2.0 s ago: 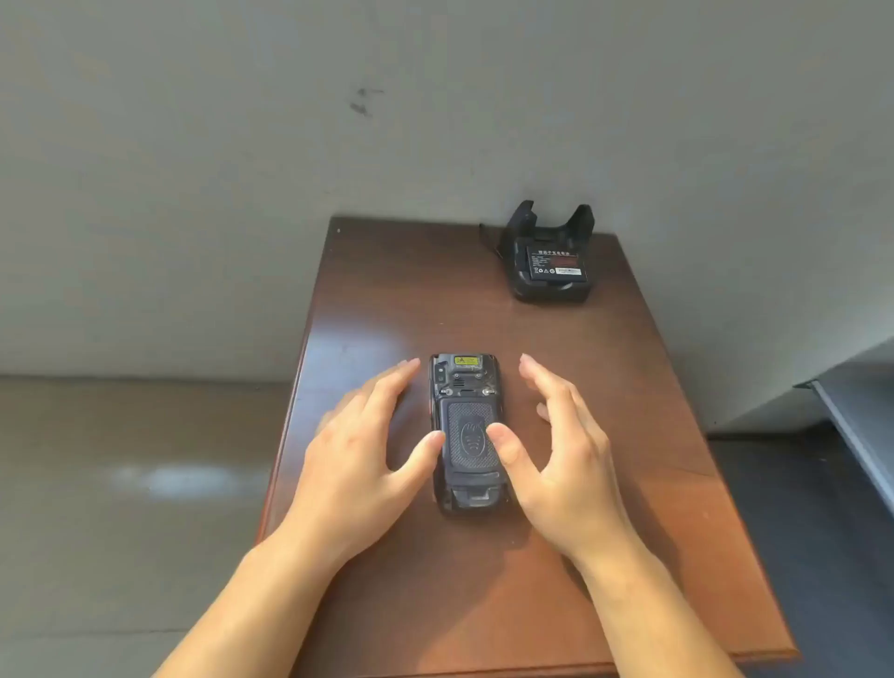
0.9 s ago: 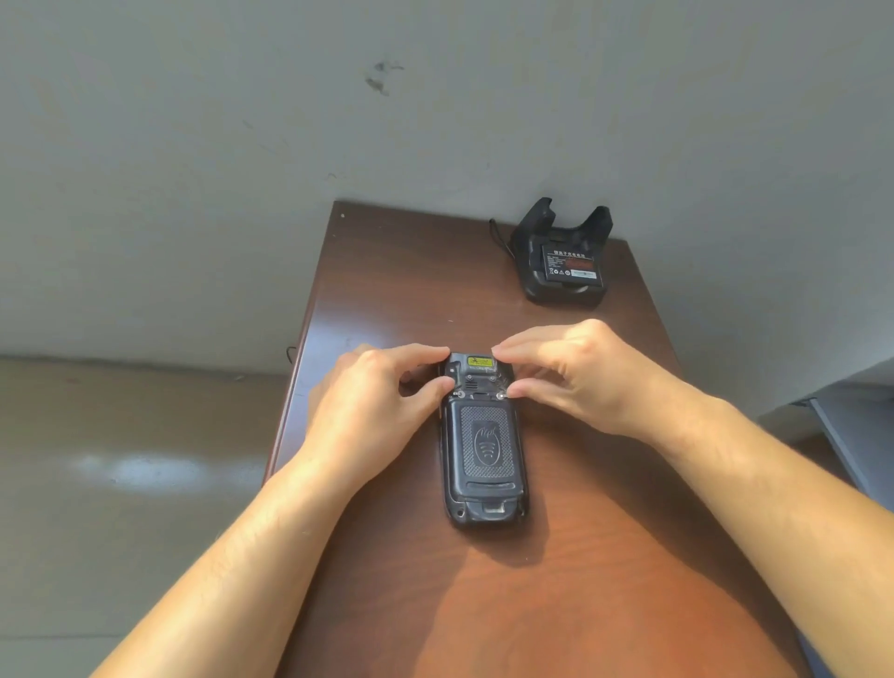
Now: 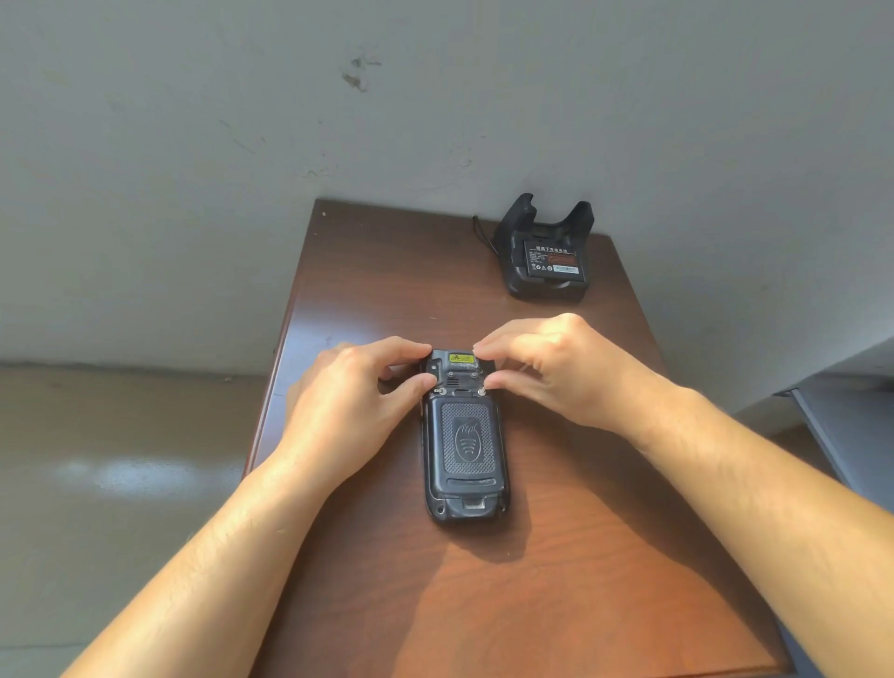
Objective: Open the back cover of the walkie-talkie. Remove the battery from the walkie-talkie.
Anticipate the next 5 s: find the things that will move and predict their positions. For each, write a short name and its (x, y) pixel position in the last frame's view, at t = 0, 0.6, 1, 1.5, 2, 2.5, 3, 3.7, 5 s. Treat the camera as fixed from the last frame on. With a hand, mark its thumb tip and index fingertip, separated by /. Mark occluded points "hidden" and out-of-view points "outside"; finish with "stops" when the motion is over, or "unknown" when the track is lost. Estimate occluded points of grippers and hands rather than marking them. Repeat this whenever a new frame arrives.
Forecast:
black textured back cover: (467, 442) (467, 442) (467, 442) (467, 442) (467, 442) (467, 442) (457, 422) (470, 416) (583, 537)
right hand: (488, 378)/(482, 350) (483, 379)/(477, 345) (426, 380)/(433, 347) (434, 371)/(439, 353) (434, 376)/(437, 351) (487, 377)/(476, 356) (423, 403)/(461, 390) (450, 383)/(469, 380) (462, 486)/(443, 408)

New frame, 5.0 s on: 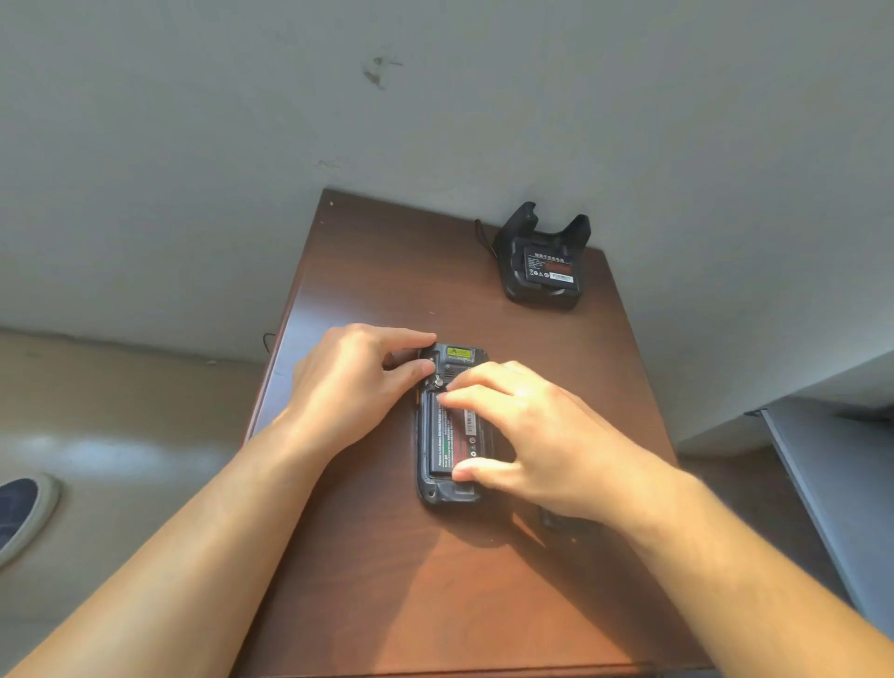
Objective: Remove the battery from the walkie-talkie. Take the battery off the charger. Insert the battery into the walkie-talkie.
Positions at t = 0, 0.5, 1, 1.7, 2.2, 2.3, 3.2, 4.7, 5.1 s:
black battery with red and white label: (458, 436) (459, 442) (458, 452) (475, 412) (561, 360) (556, 362) (555, 376) stops
black battery with red and white label: (549, 267) (549, 267) (549, 267) (549, 267) (549, 267) (549, 267) (549, 261) (521, 319) (469, 409)
left hand: (432, 356)/(435, 330) (430, 354)/(433, 328) (430, 355)/(436, 332) (434, 356)/(437, 332) (430, 353)/(433, 329) (430, 353)/(434, 329) (427, 363)/(430, 333) (402, 346)/(411, 319) (427, 382)/(428, 401)
right hand: (452, 471)/(438, 397) (456, 469)/(420, 408) (446, 484)/(419, 436) (468, 445)/(452, 389) (536, 359)/(578, 352) (531, 360)/(578, 358) (555, 282)/(557, 238) (532, 349)/(509, 297) (499, 424)/(464, 378)

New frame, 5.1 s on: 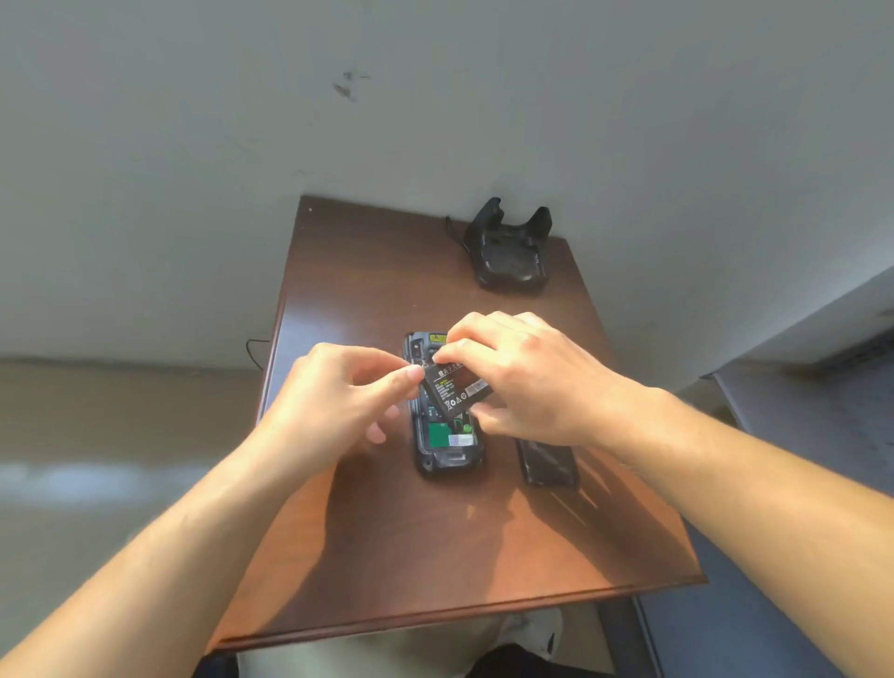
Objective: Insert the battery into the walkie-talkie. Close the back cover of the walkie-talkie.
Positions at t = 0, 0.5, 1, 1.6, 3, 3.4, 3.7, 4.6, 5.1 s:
black battery with red and white label: (455, 386) (444, 417) (443, 396) (460, 417) (459, 420) (455, 413) (460, 412) (476, 412) (491, 425)
left hand: (417, 365)/(419, 382) (427, 408)/(432, 426) (437, 412)/(418, 375) (465, 443)/(450, 400) (445, 462)/(434, 403) (437, 440)/(433, 402) (433, 432)/(436, 405) (437, 435)/(437, 395) (450, 442)/(432, 394)
right hand: (483, 399)/(448, 361) (474, 424)/(432, 369) (442, 430)/(456, 370) (474, 444)/(470, 411) (464, 441)/(455, 402) (461, 419)/(449, 400) (456, 428)/(459, 384) (556, 399)/(572, 365) (540, 439)/(555, 410)

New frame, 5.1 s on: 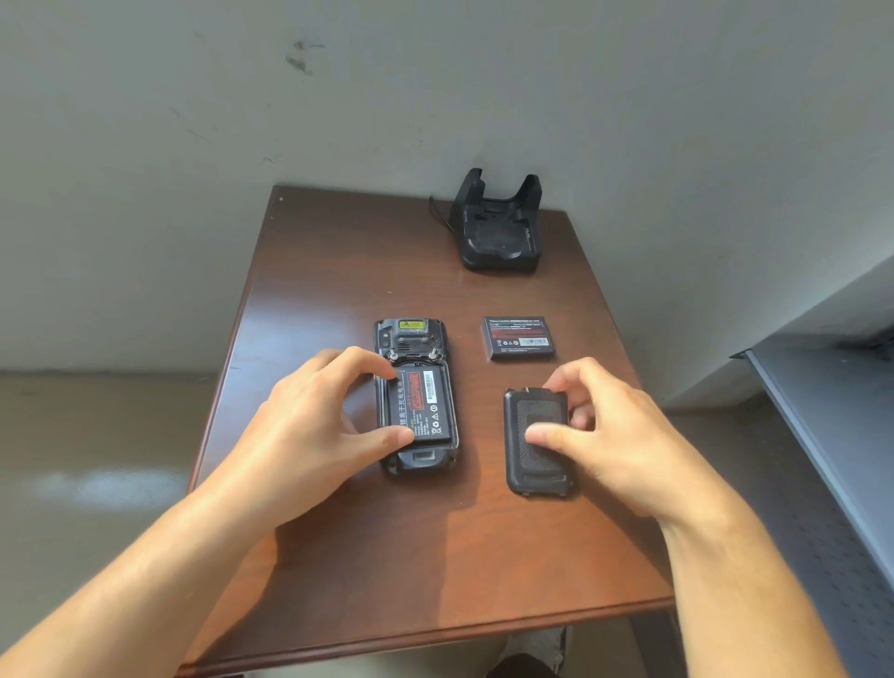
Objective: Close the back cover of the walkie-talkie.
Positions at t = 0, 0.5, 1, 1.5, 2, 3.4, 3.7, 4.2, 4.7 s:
black textured back cover: (538, 442) (426, 369) (404, 395) (412, 406) (411, 409) (394, 430) (389, 436) hidden hidden
left hand: (414, 439)/(396, 385) (361, 419)/(391, 383) (423, 503)/(401, 345) (414, 491)/(408, 392) (435, 478)/(412, 398) (426, 489)/(420, 379) (426, 486)/(419, 388) (424, 481)/(415, 406) (421, 483)/(411, 421)
right hand: (526, 431)/(545, 397) (445, 334)/(451, 316) (431, 359)/(435, 340) (425, 383)/(428, 345) (423, 386)/(435, 351) (416, 348)/(394, 349) (415, 350)/(393, 353) (401, 362)/(389, 352) (404, 365)/(389, 360)

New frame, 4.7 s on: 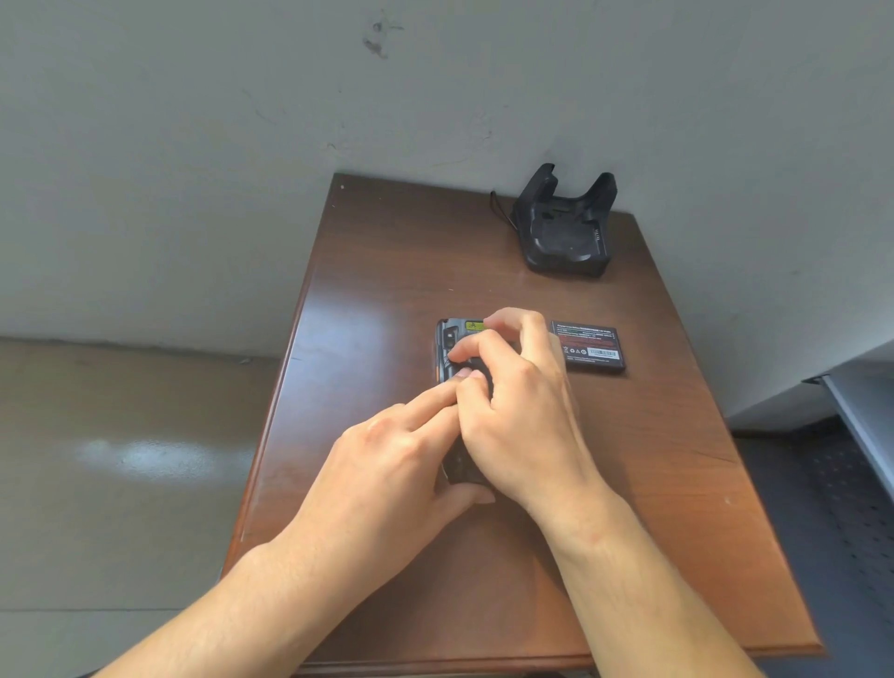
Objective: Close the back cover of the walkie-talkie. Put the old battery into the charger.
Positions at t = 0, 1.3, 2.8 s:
black battery with red and white label: (588, 347) (584, 319) (575, 230)
left hand: (488, 498)/(479, 431) (398, 381)/(424, 353) (442, 393)/(451, 403)
right hand: (474, 370)/(456, 362) (569, 347)/(555, 291) (577, 251)/(561, 215)

